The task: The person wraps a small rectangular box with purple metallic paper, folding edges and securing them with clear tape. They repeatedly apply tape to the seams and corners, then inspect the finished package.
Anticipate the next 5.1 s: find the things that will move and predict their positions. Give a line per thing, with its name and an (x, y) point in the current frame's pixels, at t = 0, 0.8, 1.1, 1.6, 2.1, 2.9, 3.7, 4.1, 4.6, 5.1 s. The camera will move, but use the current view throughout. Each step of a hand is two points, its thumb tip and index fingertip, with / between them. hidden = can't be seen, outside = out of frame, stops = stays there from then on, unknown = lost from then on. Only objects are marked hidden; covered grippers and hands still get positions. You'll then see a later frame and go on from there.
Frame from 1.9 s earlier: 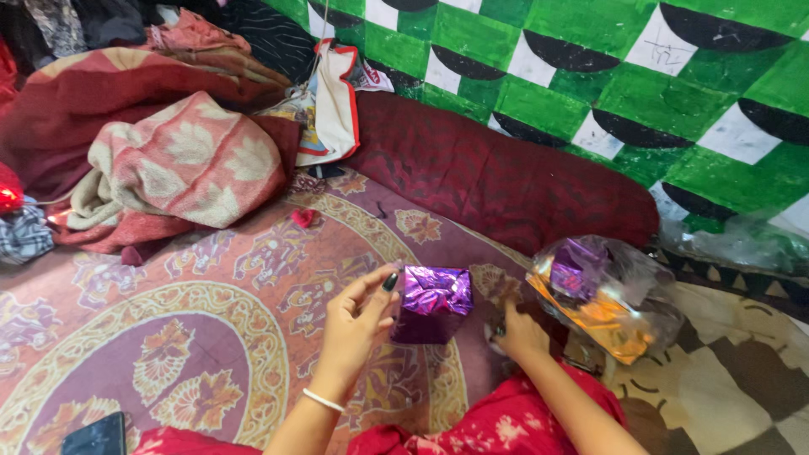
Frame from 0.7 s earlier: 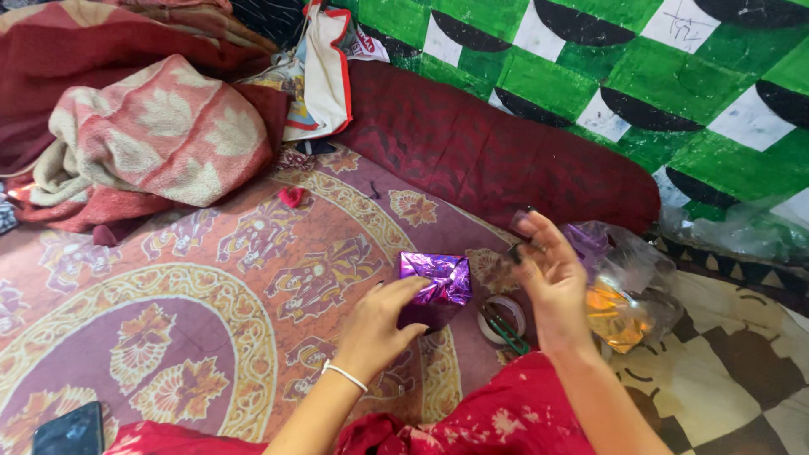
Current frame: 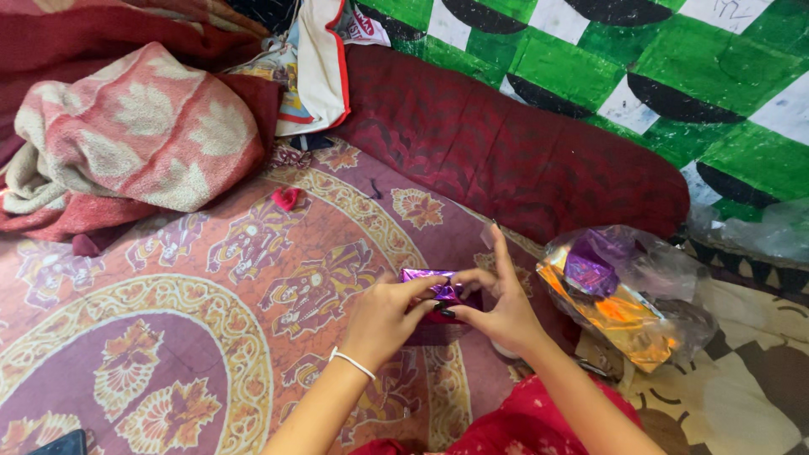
box wrapped in purple foil: (437, 301) (434, 301) (433, 301) (426, 309) (421, 350) (433, 354) (414, 359) (424, 394) (432, 355) (436, 352)
small strip of clear tape: (488, 235) (481, 233) (484, 231) (472, 245) (452, 265) (460, 265) (479, 258) (471, 285) (456, 310) (453, 325)
left hand: (432, 305)/(441, 280) (415, 310)/(417, 299) (419, 310)/(414, 276) (417, 346)/(403, 274) (406, 373)/(405, 299) (416, 379)/(413, 320) (412, 343)/(409, 336) (401, 352)/(414, 336) (410, 352)/(432, 316) (430, 362)/(431, 311)
right hand: (454, 313)/(498, 228) (453, 281)/(496, 222) (454, 279)/(499, 227) (439, 296)/(484, 240) (427, 321)/(463, 252) (434, 318)/(463, 255) (438, 327)/(484, 246) (485, 293)/(469, 282) (477, 320)/(462, 305) (465, 329)/(451, 295)

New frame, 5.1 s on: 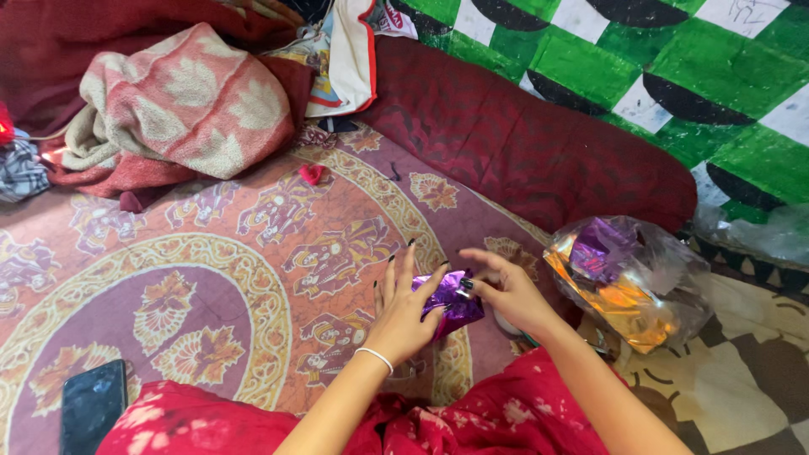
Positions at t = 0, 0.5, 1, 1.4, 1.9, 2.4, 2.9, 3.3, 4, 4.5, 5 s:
roll of clear tape: (508, 324) (508, 324) (508, 324) (508, 324) (508, 324) (512, 309) (514, 285) (523, 268) (517, 308) (525, 318) (510, 320)
green thread snips: (526, 337) (526, 337) (526, 337) (526, 337) (517, 321) (511, 309) (535, 290) (574, 313) (569, 341) (558, 358) (503, 381)
left hand: (442, 314)/(445, 269) (445, 313)/(437, 259) (446, 309)/(455, 274) (443, 306)/(452, 268) (443, 296)/(452, 263) (439, 278)/(445, 232) (403, 246)/(400, 208) (475, 253)/(483, 216) (474, 260)/(476, 218) (480, 269)/(487, 246) (466, 247)/(472, 242)
right hand: (475, 289)/(464, 259) (467, 286)/(476, 243) (475, 287)/(485, 242) (472, 290)/(485, 247) (470, 276)/(486, 254) (500, 332)/(528, 298) (515, 290)/(555, 245) (534, 309)/(653, 242) (515, 328)/(639, 259) (524, 335)/(630, 313) (499, 322)/(600, 260)

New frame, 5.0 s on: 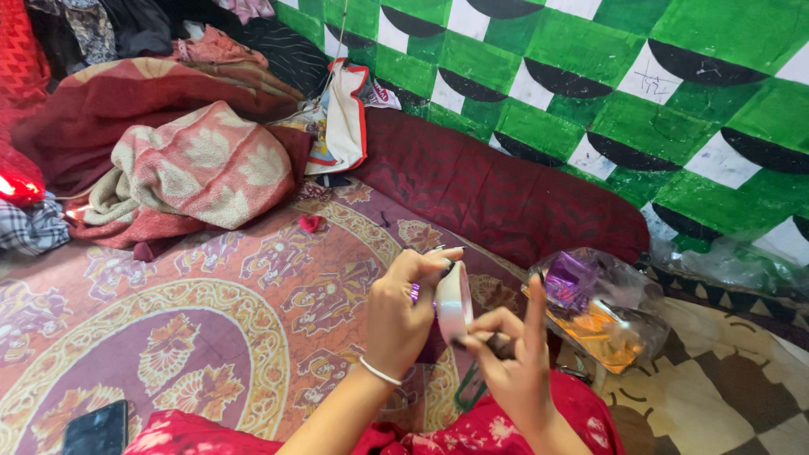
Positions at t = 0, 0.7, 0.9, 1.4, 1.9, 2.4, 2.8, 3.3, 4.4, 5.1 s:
roll of clear tape: (454, 303) (417, 310) (382, 323) (331, 348) (369, 364) (383, 368) (366, 367) (328, 345) (348, 340) (329, 353)
green thread snips: (473, 383) (416, 420) (414, 414) (400, 429) (475, 316) (449, 311) (437, 299) (344, 415) stops
left hand: (434, 269)/(438, 265) (408, 249)/(411, 248) (381, 253)/(381, 254) (329, 263)/(337, 263) (383, 276)/(382, 282) (398, 277)/(397, 282) (369, 280)/(373, 282) (327, 293)/(330, 292) (308, 260)/(344, 255) (368, 308)/(349, 259)
right hand: (470, 337)/(541, 279) (453, 354)/(463, 338) (410, 421)/(423, 385) (409, 439)/(399, 422) (441, 306)/(442, 322) (428, 302)/(442, 323) (422, 291)/(433, 314) (364, 389)/(363, 369) (364, 267)/(362, 263) (415, 285)/(414, 284)

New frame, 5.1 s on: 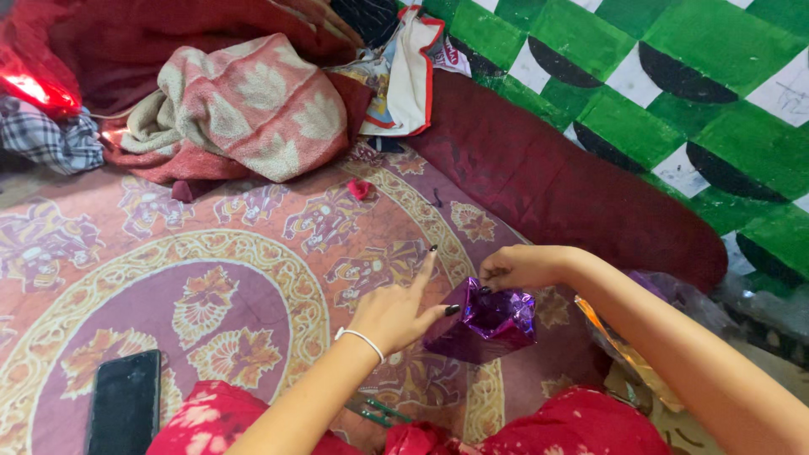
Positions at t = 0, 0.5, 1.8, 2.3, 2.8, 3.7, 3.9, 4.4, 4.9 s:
box wrapped in purple foil: (488, 321) (495, 323) (494, 322) (497, 323) (502, 331) outside stops
roll of clear tape: (387, 348) (367, 349) (367, 349) hidden hidden (424, 341) (441, 359) (457, 386) (456, 348)
green thread snips: (382, 413) (382, 413) (382, 413) (382, 413) (382, 413) (373, 424) (378, 424) outside (490, 394)
left hand: (442, 311)/(426, 249) (467, 341)/(468, 279) (480, 355)/(447, 322) (499, 339)/(476, 286) (494, 328)/(470, 284) (439, 334)/(449, 228) (446, 333)/(440, 214) (483, 378)/(491, 232) (496, 353)/(513, 229)
right hand: (492, 291)/(488, 288) (485, 292)/(485, 286) (488, 285)/(481, 295) (485, 283)/(480, 286) (496, 268)/(473, 272) (387, 435)/(387, 401) (395, 427)/(395, 409) outside/(571, 433) (461, 393)/(450, 394)

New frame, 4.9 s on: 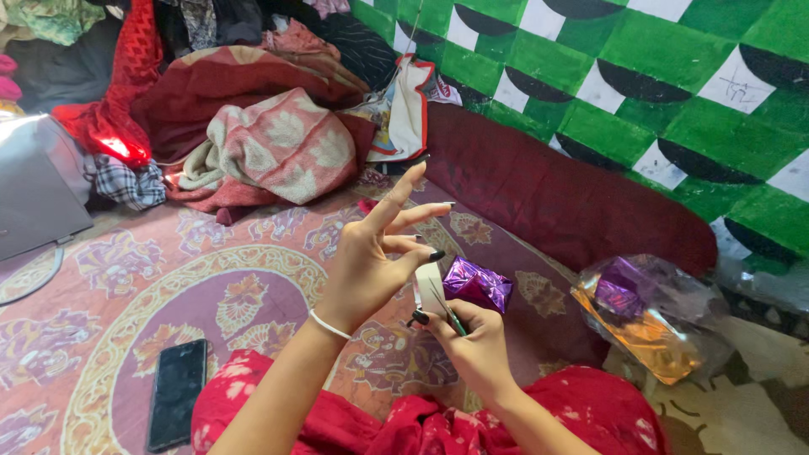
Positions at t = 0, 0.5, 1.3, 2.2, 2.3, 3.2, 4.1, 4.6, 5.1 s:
roll of clear tape: (430, 292) (432, 297) (427, 332) (448, 322) (454, 311) (416, 370) stops
green thread snips: (450, 316) (451, 315) (503, 297) (494, 280) (495, 277) (452, 362) (524, 326) stops
left hand: (426, 254)/(418, 161) (429, 257)/(408, 171) (425, 275)/(417, 162) (470, 268)/(453, 139) (473, 269)/(455, 142) (438, 265)/(405, 180) (471, 227)/(475, 194) (457, 316)/(471, 249) (474, 303)/(471, 245)
right hand: (427, 316)/(420, 319) (429, 310)/(424, 317) (501, 286)/(487, 312) (495, 284)/(506, 303) (497, 281)/(517, 302) (452, 378)/(458, 368) (501, 278)/(493, 273) (491, 303)/(533, 233) (483, 293)/(526, 247)

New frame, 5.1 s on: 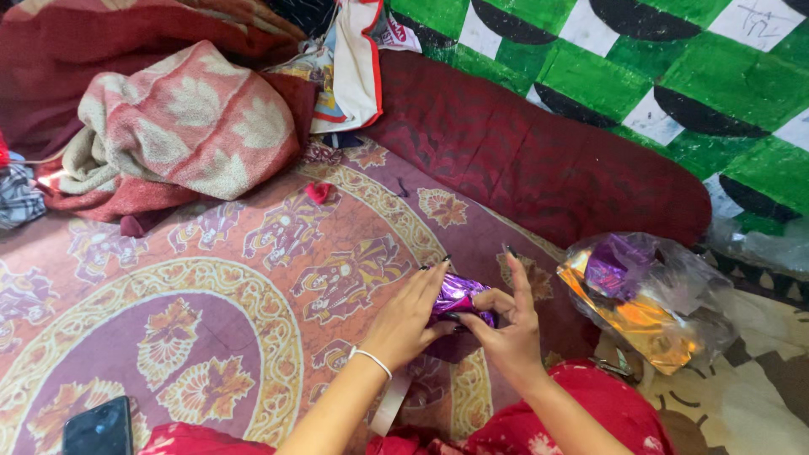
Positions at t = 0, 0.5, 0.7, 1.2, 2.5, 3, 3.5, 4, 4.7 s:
box wrapped in purple foil: (458, 313) (456, 322) (457, 325) (458, 332) (461, 322) stops
left hand: (454, 330)/(444, 260) (449, 338)/(440, 280) (443, 335)/(440, 286) (454, 329)/(449, 316) (449, 313)/(447, 304) (449, 312)/(448, 305) (450, 314)/(447, 302) (456, 316)/(451, 304) (449, 314)/(445, 307)
right hand: (464, 318)/(513, 256) (464, 313)/(512, 252) (466, 314)/(510, 255) (472, 303)/(509, 243) (466, 325)/(504, 256) (471, 315)/(509, 239) (475, 312)/(498, 234) (478, 302)/(490, 234) (479, 309)/(490, 235)

